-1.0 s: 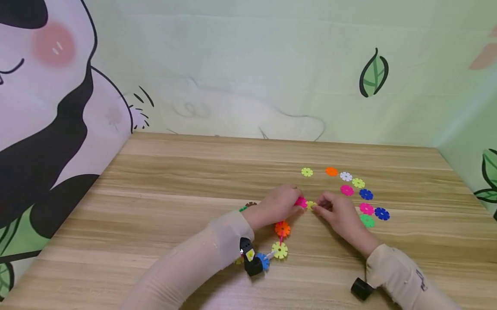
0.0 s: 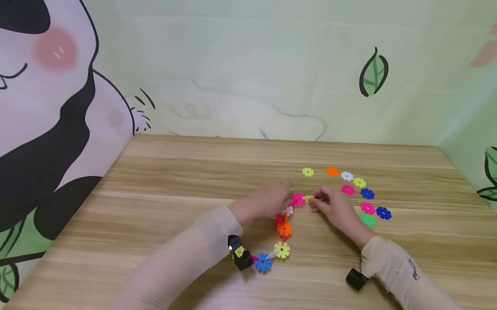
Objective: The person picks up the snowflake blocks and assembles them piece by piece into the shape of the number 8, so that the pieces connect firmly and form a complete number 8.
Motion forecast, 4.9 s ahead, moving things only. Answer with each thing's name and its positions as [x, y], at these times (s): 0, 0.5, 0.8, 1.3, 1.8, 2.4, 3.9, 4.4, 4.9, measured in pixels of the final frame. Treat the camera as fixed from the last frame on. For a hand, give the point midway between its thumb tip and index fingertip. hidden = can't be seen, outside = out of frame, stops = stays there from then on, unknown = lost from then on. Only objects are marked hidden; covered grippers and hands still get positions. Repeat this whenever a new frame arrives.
multicolored snowflake block ring assembly: [268, 234] [262, 233] [269, 238] [279, 244] [281, 244] [280, 250] [287, 253] stops
yellow snowflake block: [308, 198] [306, 195] [302, 193] [295, 190] [295, 190] [289, 192] [282, 192] stops
left hand: [285, 192] [270, 210] [270, 213] [272, 216] [279, 188] [284, 188] [274, 213] [275, 214] [272, 205]
right hand: [303, 197] [301, 193] [297, 190] [291, 187] [292, 185] [290, 189] [282, 219] [280, 218] [278, 217]

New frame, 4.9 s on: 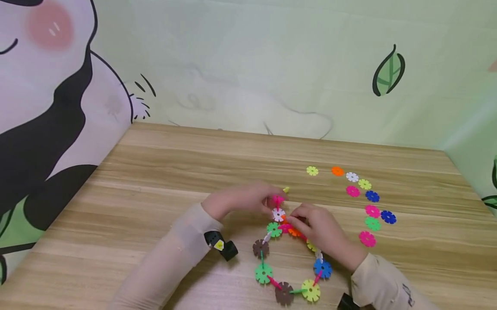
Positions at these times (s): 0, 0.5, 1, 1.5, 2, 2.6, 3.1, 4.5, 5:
orange snowflake block: [338, 171] [338, 171] [337, 172] [337, 173] [337, 172] [305, 182] [298, 191] [295, 193] [294, 192]
left hand: [276, 204] [283, 186] [282, 190] [281, 191] [282, 190] [282, 190] [282, 190] [283, 191] [289, 189]
right hand: [281, 217] [290, 208] [309, 179] [325, 165] [327, 167] [300, 176] [293, 184] [290, 183] [327, 179]

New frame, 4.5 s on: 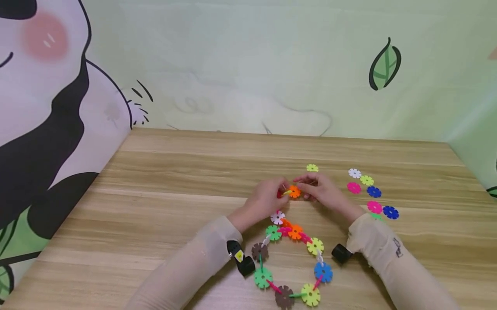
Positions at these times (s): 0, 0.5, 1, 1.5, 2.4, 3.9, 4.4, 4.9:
pink snowflake block: [354, 188] [355, 187] [356, 187] [359, 186] [311, 192] [304, 192] stops
right hand: [290, 182] [327, 177] [342, 184] [346, 181] [303, 191] [296, 191] stops

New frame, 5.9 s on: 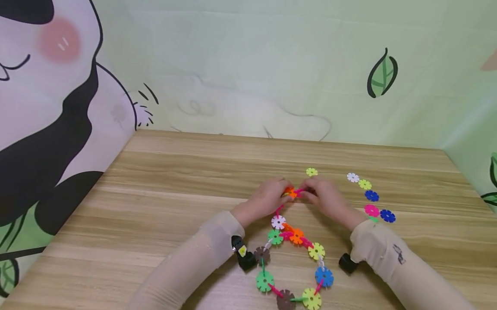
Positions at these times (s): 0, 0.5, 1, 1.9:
right hand: [292, 192] [292, 192] [306, 178] [305, 170]

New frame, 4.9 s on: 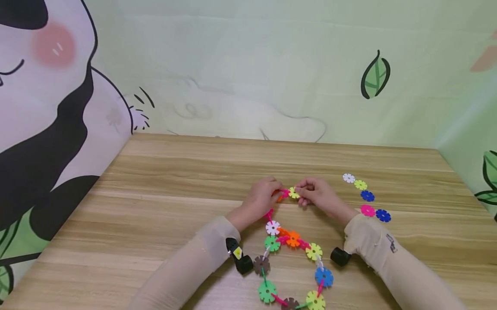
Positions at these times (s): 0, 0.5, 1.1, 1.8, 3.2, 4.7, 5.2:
white snowflake block: [349, 178] [349, 178] [349, 178] hidden [325, 183] [300, 199] [300, 199]
left hand: [278, 189] [279, 190] [280, 190] [287, 193] stops
right hand: [289, 188] [288, 188] [289, 184] [322, 171] [319, 182] [296, 199] [293, 198]

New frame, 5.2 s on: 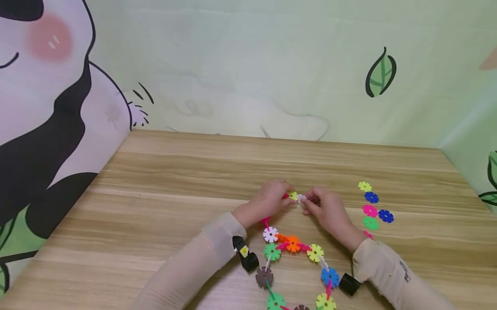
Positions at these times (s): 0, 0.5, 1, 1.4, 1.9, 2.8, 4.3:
white snowflake block: [302, 199] [300, 199] [299, 201] [298, 202] [296, 201] [295, 200] [291, 194]
pink snowflake block: [370, 210] [370, 210] [370, 210] [370, 210] [371, 210] [327, 201] [299, 199]
right hand: [295, 198] [293, 198] [300, 197] [339, 195] [359, 206] [319, 195] [296, 191]

